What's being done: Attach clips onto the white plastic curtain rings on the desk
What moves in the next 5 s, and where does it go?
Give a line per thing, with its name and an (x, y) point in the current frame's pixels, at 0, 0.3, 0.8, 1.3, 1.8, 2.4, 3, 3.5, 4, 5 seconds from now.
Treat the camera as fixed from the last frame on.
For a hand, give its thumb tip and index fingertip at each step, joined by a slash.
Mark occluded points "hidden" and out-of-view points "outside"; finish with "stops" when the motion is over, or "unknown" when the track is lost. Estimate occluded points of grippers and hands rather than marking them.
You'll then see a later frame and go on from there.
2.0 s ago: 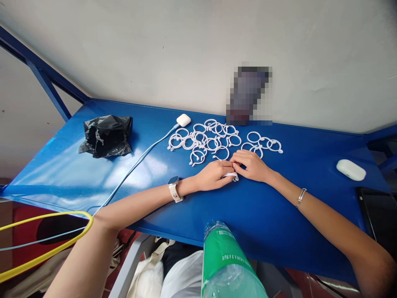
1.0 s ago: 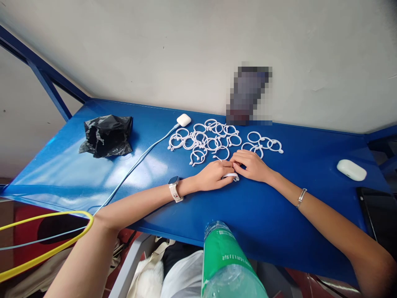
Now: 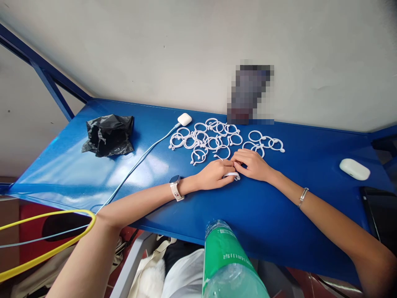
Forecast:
white plastic curtain ring: (231, 175) (232, 175) (232, 175) (232, 174) (232, 174) (232, 175) (232, 174) (231, 169) (231, 166) (231, 161)
left hand: (238, 174)/(233, 180) (237, 174)/(232, 180) (237, 174)/(231, 180) (238, 174)/(233, 180) (238, 174)/(233, 180) (238, 175)/(233, 180) (238, 174)/(233, 179) (235, 164)/(229, 174) (235, 159)/(229, 171) (239, 165)/(235, 157)
right hand: (233, 162)/(235, 168) (234, 161)/(236, 168) (234, 162)/(235, 167) (234, 161)/(235, 167) (234, 161)/(235, 167) (234, 162)/(236, 167) (233, 162)/(234, 167) (233, 169)/(239, 170) (235, 161)/(242, 168) (239, 161)/(244, 169)

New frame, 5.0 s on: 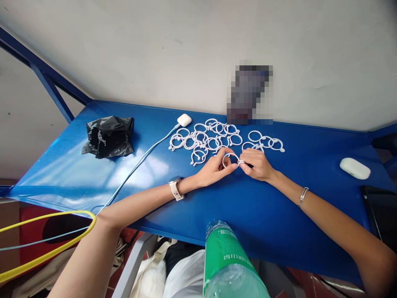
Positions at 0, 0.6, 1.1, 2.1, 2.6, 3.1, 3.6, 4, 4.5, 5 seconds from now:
white plastic curtain ring: (231, 161) (232, 163) (231, 163) (231, 163) (232, 163) (241, 152) (240, 158) (242, 161) stops
white plastic curtain ring: hidden hidden hidden hidden hidden (224, 153) (224, 155) (227, 160) (229, 167) (231, 166)
left hand: (239, 165)/(235, 157) (241, 172)/(237, 160) (242, 172)/(236, 162) (243, 172)/(236, 164) (242, 173)/(237, 158) (230, 166)/(233, 165) (227, 163)/(233, 163) (230, 164)/(235, 162) (234, 169)/(236, 169) (238, 171)/(236, 170)
right hand: (239, 161)/(244, 169) (240, 161)/(241, 167) (239, 160)/(242, 168) (241, 161)/(244, 170) (240, 161)/(243, 166) (248, 149)/(253, 156) (248, 151)/(250, 156) (241, 155)/(241, 158) (238, 162)/(234, 164) (237, 164)/(233, 166)

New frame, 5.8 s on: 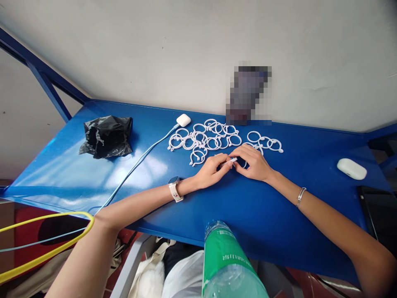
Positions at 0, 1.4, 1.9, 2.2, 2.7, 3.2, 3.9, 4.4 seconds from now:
left hand: (235, 161)/(230, 169) (237, 167)/(232, 175) (237, 169)/(232, 177) (238, 170)/(232, 178) (237, 173)/(233, 179) stops

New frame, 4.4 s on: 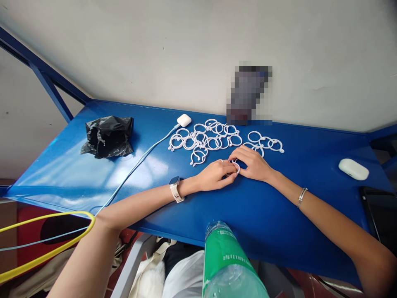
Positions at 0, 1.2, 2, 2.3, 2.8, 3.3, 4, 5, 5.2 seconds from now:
left hand: (238, 174)/(235, 180) (238, 176)/(234, 181) (238, 176)/(235, 180) (239, 176)/(235, 180) (238, 176)/(235, 180) (238, 176)/(235, 180) (238, 176)/(235, 180) (236, 165)/(231, 174) (233, 159)/(228, 171)

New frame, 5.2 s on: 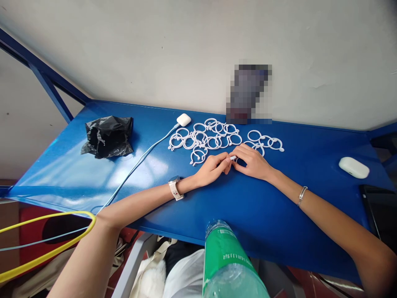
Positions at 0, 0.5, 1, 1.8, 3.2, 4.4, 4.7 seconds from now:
white plastic curtain ring: (230, 159) (228, 162) (227, 163) stops
left hand: (233, 158)/(228, 170) (234, 160)/(225, 174) (234, 162)/(226, 174) (230, 163)/(227, 172) (236, 168)/(228, 176) stops

